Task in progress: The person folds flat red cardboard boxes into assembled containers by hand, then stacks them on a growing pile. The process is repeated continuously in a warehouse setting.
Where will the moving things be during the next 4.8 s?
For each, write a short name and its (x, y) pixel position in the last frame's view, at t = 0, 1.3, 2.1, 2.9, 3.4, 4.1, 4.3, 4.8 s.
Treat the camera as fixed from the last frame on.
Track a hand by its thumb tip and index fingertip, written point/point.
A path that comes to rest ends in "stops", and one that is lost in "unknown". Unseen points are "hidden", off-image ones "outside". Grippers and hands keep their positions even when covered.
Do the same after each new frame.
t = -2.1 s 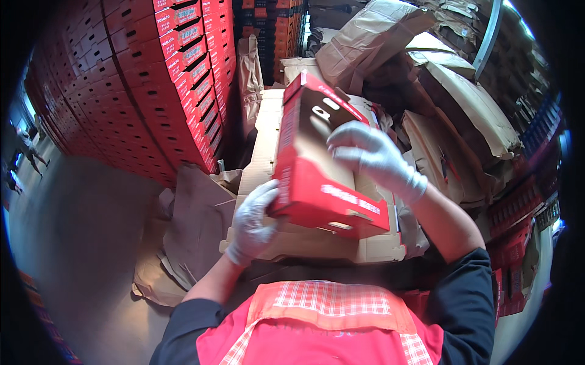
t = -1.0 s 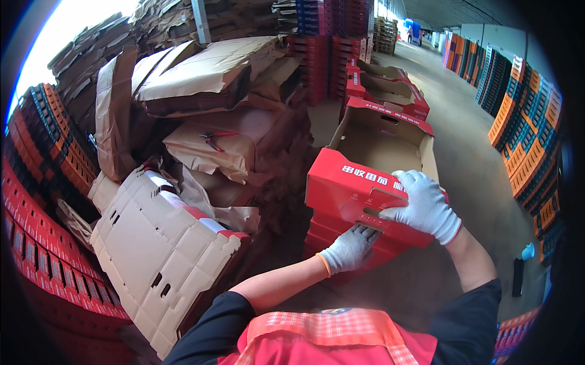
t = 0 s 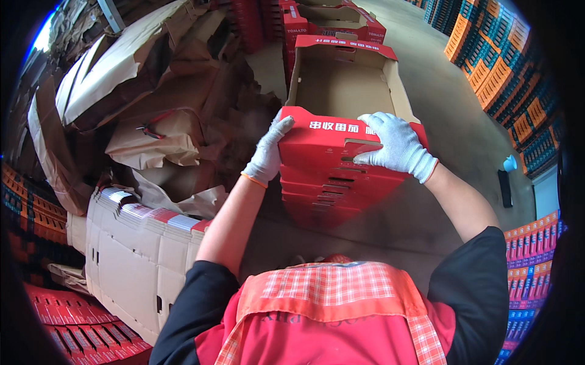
red cardboard tomato box: (349, 102) (345, 130) (344, 87) (345, 48) (346, 23) (331, 18) stops
stack of red tomato boxes: (331, 190) (289, 188) (339, 153) (352, 98) (352, 66) (317, 95) stops
red cardboard tomato box: (142, 265) (142, 265) (142, 265) (142, 265) (142, 265) (142, 265) (142, 265) (147, 281)
left hand: (287, 122)/(293, 110) (243, 88)/(258, 93) (258, 83)/(265, 91) (294, 51)/(293, 56) (299, 26)/(294, 34) (295, 256)/(284, 252) (264, 308)/(249, 305) (164, 339)/(152, 359)
right hand: (355, 161)/(362, 121) (336, 217)/(337, 207) (375, 182)/(378, 176) (373, 124)/(370, 116) (354, 184)/(353, 178) (317, 183)/(313, 184) (240, 213)/(232, 212) (160, 216)/(152, 202)

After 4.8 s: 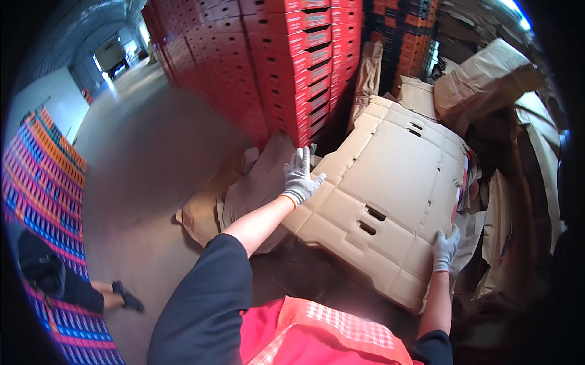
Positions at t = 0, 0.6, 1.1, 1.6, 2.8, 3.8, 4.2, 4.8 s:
red cardboard tomato box: (388, 192) (401, 198) (413, 198) (427, 181) (440, 169) (384, 159) (389, 155) (394, 160)
left hand: (322, 177)/(302, 146) (334, 154)/(340, 161) (350, 162)/(357, 144) (376, 147)/(368, 149) (375, 220)/(389, 227) (414, 208)/(443, 140) (438, 187)/(439, 151) (454, 167)/(462, 134)
right hand: (440, 230)/(452, 224) (460, 238)/(457, 237) (444, 217)/(452, 203) (454, 202)/(460, 198) (481, 187)/(485, 144) (443, 125)/(446, 115) (477, 145)/(486, 134) (442, 132)/(448, 136)

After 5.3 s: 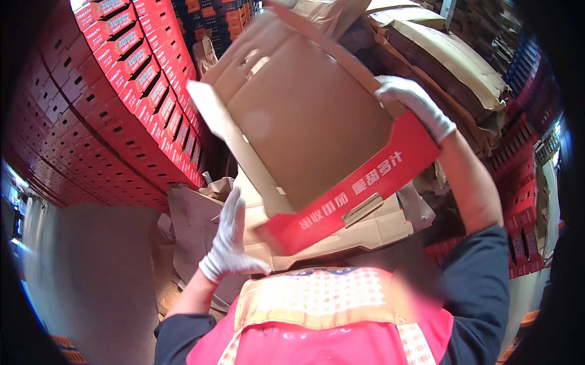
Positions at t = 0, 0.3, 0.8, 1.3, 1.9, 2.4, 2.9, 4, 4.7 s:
red cardboard tomato box: (311, 132) (341, 138) (364, 104) (354, 105) (352, 105) (281, 106) (322, 173) (327, 155) (307, 141)
left hand: (280, 279)/(251, 190) (346, 210)/(352, 152) (418, 182)/(364, 101) (415, 182)/(369, 114) (397, 185)/(366, 126) (364, 246)/(369, 215) (259, 229)/(277, 211) (276, 186)/(271, 172) (363, 220)/(352, 155)
right hand: (383, 98)/(367, 86) (355, 179)/(355, 172) (376, 141)/(385, 119) (367, 124)/(342, 109) (301, 124)/(284, 99) (314, 132)/(316, 119) (390, 230)/(369, 214) (380, 163)/(375, 151) (343, 81)/(348, 67)

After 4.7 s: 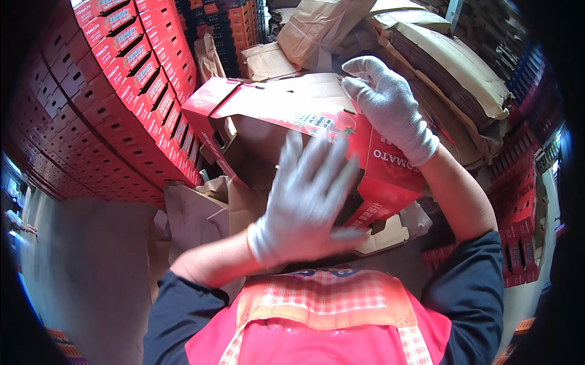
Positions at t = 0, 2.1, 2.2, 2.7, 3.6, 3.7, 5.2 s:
red cardboard tomato box: (302, 146) (390, 116) (360, 111) (324, 122) (419, 197) (428, 211) hidden
red cardboard tomato box: (375, 235) (375, 235) (375, 235) (375, 235) (375, 235) (375, 235) (304, 165)
left hand: (357, 230)/(348, 163) (427, 206)/(425, 133) (425, 207)/(389, 127) (409, 222)/(386, 149) (316, 261)/(327, 239) (313, 255)/(321, 231) (248, 177)/(243, 170)
right hand: (342, 85)/(347, 70) (429, 125)/(426, 105) (396, 160)/(402, 139) (325, 146)/(322, 134) (370, 262)/(400, 236) (387, 274)/(421, 256) (368, 166)/(366, 157)

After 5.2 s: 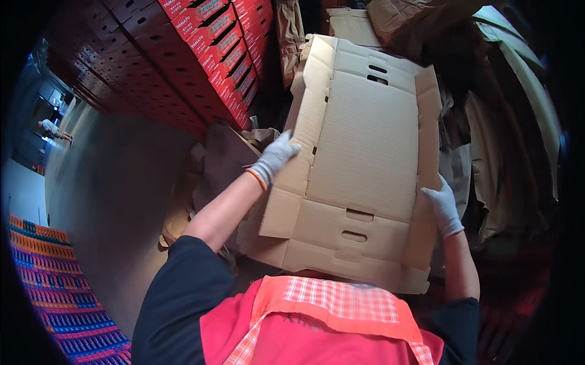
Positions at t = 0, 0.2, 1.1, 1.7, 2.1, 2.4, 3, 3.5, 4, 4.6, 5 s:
red cardboard tomato box: (361, 155) (364, 159) (362, 188) (369, 158) (409, 147) (364, 135) (324, 157) (330, 148) (352, 156) (447, 146) (451, 130)
left hand: (297, 143)/(294, 133) (350, 152)/(332, 129) (313, 242)/(298, 228) (302, 167)/(295, 143) (321, 181)/(326, 179) (351, 229)/(360, 231) (400, 231)/(403, 152) (410, 230)/(401, 148) (306, 241)/(332, 150) (443, 258)/(488, 202) (458, 259)/(452, 140)
right hand: (426, 182)/(427, 170) (369, 182)/(379, 159) (404, 268)/(406, 245) (416, 192)/(424, 175) (485, 169)/(475, 124) (429, 140)/(435, 103) (460, 151)/(469, 130) (427, 118)/(433, 127) (420, 133)/(423, 80) (499, 167)/(489, 158) (460, 190)/(474, 175)

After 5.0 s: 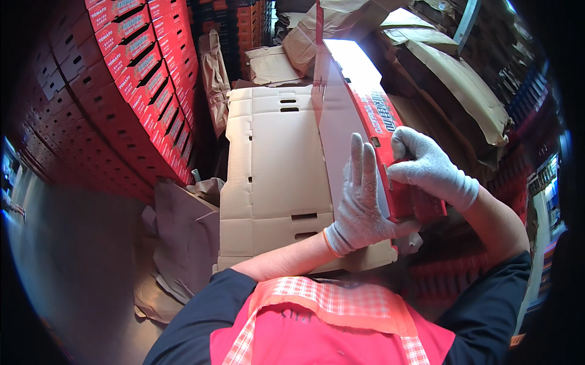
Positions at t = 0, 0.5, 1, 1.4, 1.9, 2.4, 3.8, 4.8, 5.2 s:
red cardboard tomato box: (366, 132) (344, 138) (287, 149) (317, 195) (326, 204) (324, 190) (314, 166) (325, 163) (395, 155)
left hand: (412, 223)/(368, 139) (382, 224)/(325, 151) (291, 261)/(298, 224) (247, 225)/(265, 211) (262, 292)/(285, 256) (260, 216)/(257, 193) (390, 198)/(368, 146) (233, 237)/(240, 164) (406, 239)/(433, 180)
right hand: (388, 172)/(396, 157) (320, 56)/(328, 40) (358, 154)/(360, 149) (369, 252)/(356, 232) (377, 280)/(367, 256) (368, 228)/(378, 198) (412, 128)/(417, 137) (407, 159)/(401, 155) (439, 151)/(434, 142)

